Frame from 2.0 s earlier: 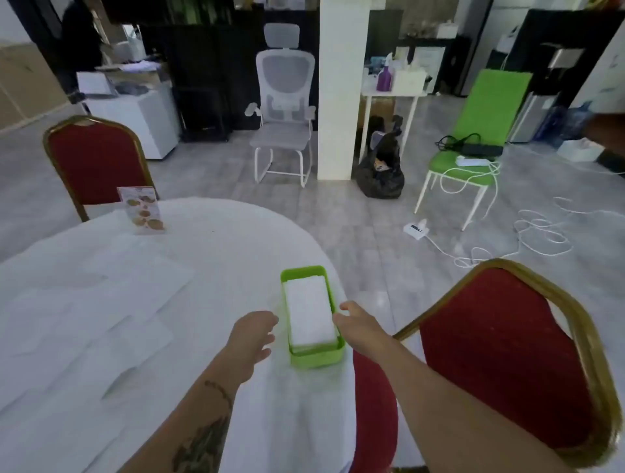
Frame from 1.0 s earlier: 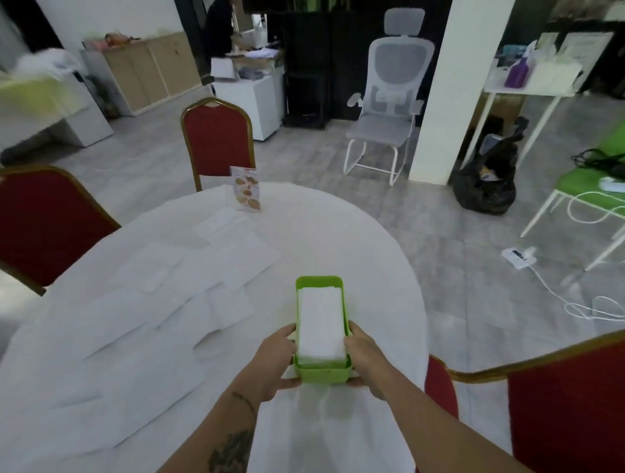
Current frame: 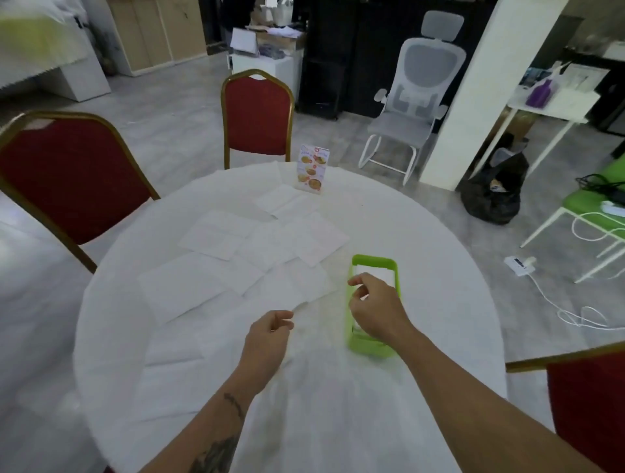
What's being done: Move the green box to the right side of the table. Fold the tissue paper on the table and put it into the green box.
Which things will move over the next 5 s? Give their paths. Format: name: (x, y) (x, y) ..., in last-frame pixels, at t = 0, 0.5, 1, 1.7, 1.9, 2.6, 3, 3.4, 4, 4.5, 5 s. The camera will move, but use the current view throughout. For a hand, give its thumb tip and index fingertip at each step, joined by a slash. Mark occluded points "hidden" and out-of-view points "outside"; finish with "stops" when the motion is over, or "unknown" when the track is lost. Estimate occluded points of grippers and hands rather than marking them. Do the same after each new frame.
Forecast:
white tissue sheet: (234, 332) (252, 344) (262, 341) (245, 355) (243, 356) (237, 355) (235, 357) (280, 333) (376, 299) (373, 296) (375, 301)
white tissue sheet: (176, 366) (176, 366) (176, 366) (176, 366) (176, 366) (176, 366) (176, 366) (176, 366) (176, 366) (176, 366) (197, 353)
left hand: (283, 330)/(293, 317) (240, 374)/(225, 345) (244, 370)/(231, 340) (206, 377)/(202, 356) (207, 381)/(204, 358) (226, 380)/(220, 363) (224, 381)/(221, 367) (237, 347)/(243, 333) (336, 316)/(343, 312) (345, 327)/(352, 317) (240, 369)/(230, 351)
right hand: (357, 299)/(347, 285) (295, 350)/(302, 333) (277, 345)/(275, 341) (263, 346)/(258, 340) (262, 355)/(268, 339) (250, 359)/(260, 342) (249, 357)/(251, 340) (292, 319)/(289, 314) (397, 300)/(399, 287) (374, 316)/(370, 302) (299, 325)/(289, 313)

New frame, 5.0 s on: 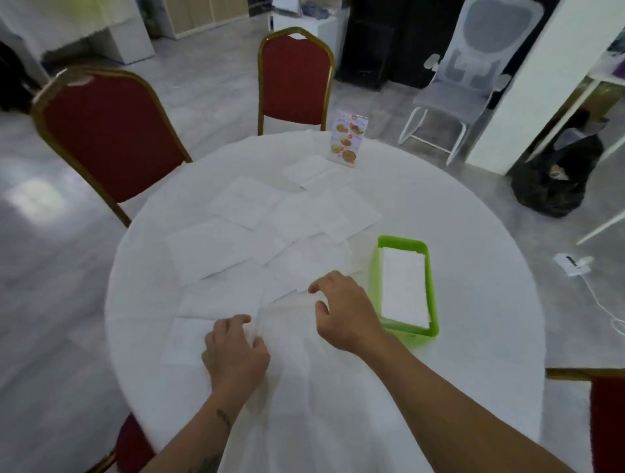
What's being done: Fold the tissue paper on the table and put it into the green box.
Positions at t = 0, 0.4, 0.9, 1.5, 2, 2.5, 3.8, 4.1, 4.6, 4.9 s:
white tissue sheet: (217, 317) (220, 317) (253, 315) (301, 333) (275, 345) (279, 350) (400, 283) (403, 281) (405, 289) (405, 289)
left hand: (257, 338)/(248, 319) (262, 330)/(230, 306) (267, 333)/(263, 314) (290, 345)/(289, 323) (228, 331)/(233, 310) (263, 352)/(248, 317) (364, 316)/(371, 295) (364, 315)/(375, 295) (281, 321)/(279, 298) (271, 337)/(273, 305)
right hand: (319, 302)/(310, 288) (296, 343)/(289, 320) (313, 333)/(311, 308) (338, 331)/(338, 309) (285, 341)/(282, 338) (288, 349)/(295, 325) (411, 296)/(419, 276) (398, 302)/(395, 287) (320, 300)/(314, 281) (297, 322)/(299, 298)

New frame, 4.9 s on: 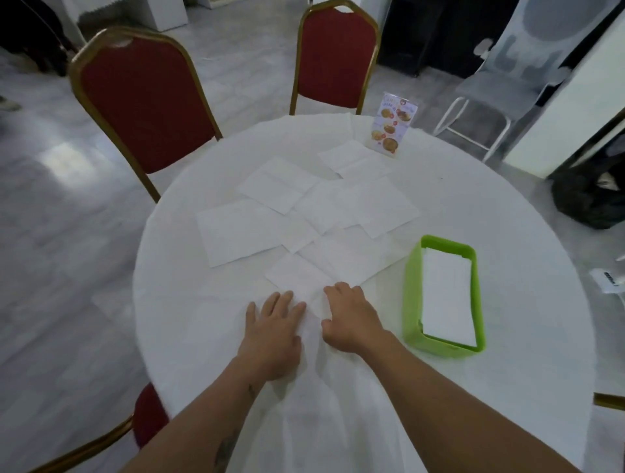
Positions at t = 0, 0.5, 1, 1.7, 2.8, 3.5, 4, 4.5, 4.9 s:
white tissue sheet: (301, 279) (301, 279) (303, 281) (304, 304) (306, 320) (307, 324) (314, 318) (326, 301) (331, 299)
left hand: (298, 330)/(301, 297) (293, 328)/(303, 290) (285, 315)/(297, 292) (267, 319)/(269, 298) (290, 304)/(285, 278) (290, 295)/(294, 282) (317, 290)/(320, 263) (307, 285)/(321, 249) (300, 297)/(301, 270)
right hand: (327, 318)/(329, 293) (324, 329)/(322, 306) (335, 316)/(330, 307) (306, 331)/(308, 324) (321, 338)/(329, 306) (324, 338)/(332, 306) (325, 326)/(335, 296) (354, 298)/(350, 307) (355, 308)/(355, 300)

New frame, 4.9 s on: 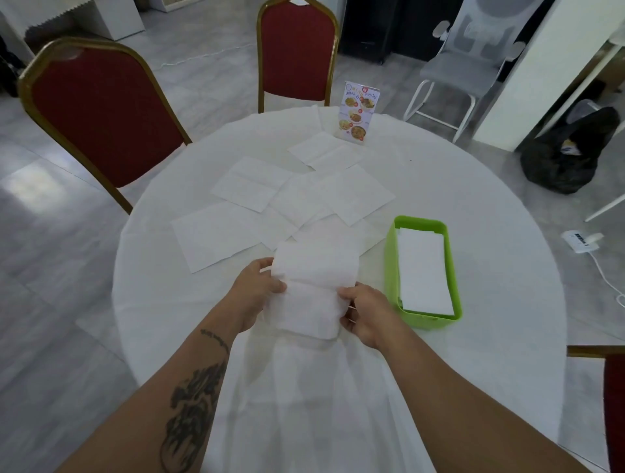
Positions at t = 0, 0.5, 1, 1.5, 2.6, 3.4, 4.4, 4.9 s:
white tissue sheet: (312, 289) (311, 304) (305, 322) (316, 320) (418, 266) (426, 269) stops
white tissue sheet: (340, 234) (340, 234) (340, 234) (340, 234) (340, 234) (341, 237) (323, 272) (306, 294)
left hand: (282, 290)/(280, 264) (276, 302)/(286, 289) (266, 279)/(284, 301) (314, 287)/(318, 280) (379, 274)/(384, 265) (340, 271)/(331, 240) (303, 304)/(306, 300) (280, 300)/(287, 294)
right hand: (337, 294)/(337, 287) (345, 305)/(328, 285) (357, 309)/(338, 307) (325, 300)/(324, 308) (420, 279)/(415, 258) (358, 285)/(355, 261) (352, 277)/(351, 273) (321, 328)/(322, 317)

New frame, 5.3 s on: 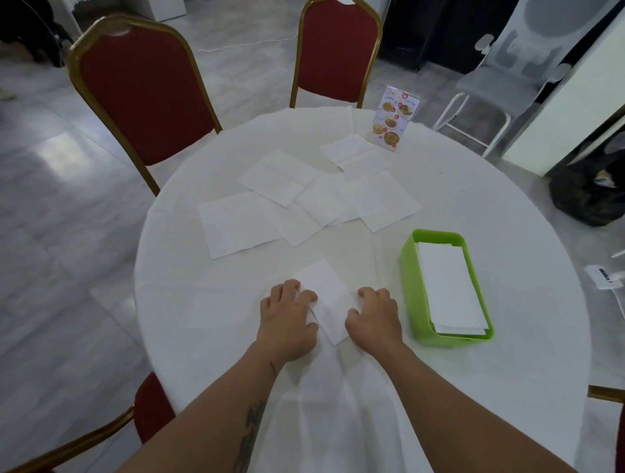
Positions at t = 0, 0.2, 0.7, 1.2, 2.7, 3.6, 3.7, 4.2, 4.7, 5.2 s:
white tissue sheet: (328, 300) (327, 300) (333, 292) (441, 274) (451, 286) stops
white tissue sheet: (295, 222) (295, 222) (295, 222) (295, 222) (295, 222) (291, 215) (291, 215) (300, 214) (326, 241) (322, 268)
left hand: (315, 322)/(314, 296) (313, 323)/(314, 298) (308, 306)/(313, 283) (399, 270)/(408, 252) (344, 270)/(360, 257) (312, 243)/(307, 224) (308, 241)/(306, 226) (302, 232)/(306, 231) (320, 275)/(322, 272) (291, 287)/(298, 276)
right hand: (355, 311)/(359, 293) (340, 302)/(346, 293) (352, 283)/(348, 287) (474, 276)/(467, 277) (412, 276)/(402, 253) (353, 259)/(346, 242) (355, 257)/(347, 243) (356, 257)/(346, 245) (354, 248)/(350, 247) (329, 296)/(331, 290)

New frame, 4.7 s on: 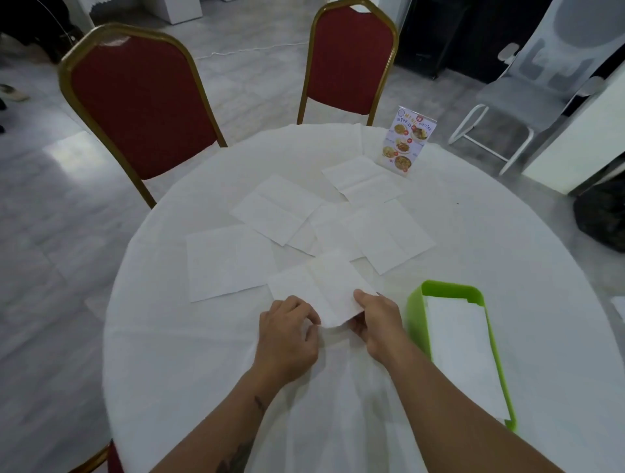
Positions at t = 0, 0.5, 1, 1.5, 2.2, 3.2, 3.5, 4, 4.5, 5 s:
white tissue sheet: (322, 288) (314, 323) (316, 333) (326, 329) (457, 352) (466, 357) stops
left hand: (312, 329)/(315, 326) (278, 342)/(286, 331) (295, 355)/(304, 331) (294, 348)/(306, 327) (415, 362)/(432, 345) (329, 336)/(350, 327) (270, 319)/(291, 307) (258, 290)/(249, 262) (249, 280)/(251, 282) (261, 290)/(256, 274)
right hand: (353, 295)/(350, 294) (320, 358)/(324, 349) (333, 345)/(337, 334) (347, 334)/(341, 333) (474, 363)/(488, 332) (391, 336)/(380, 303) (332, 334)/(323, 309) (326, 326)/(317, 299) (323, 325)/(316, 298) (331, 351)/(320, 322)

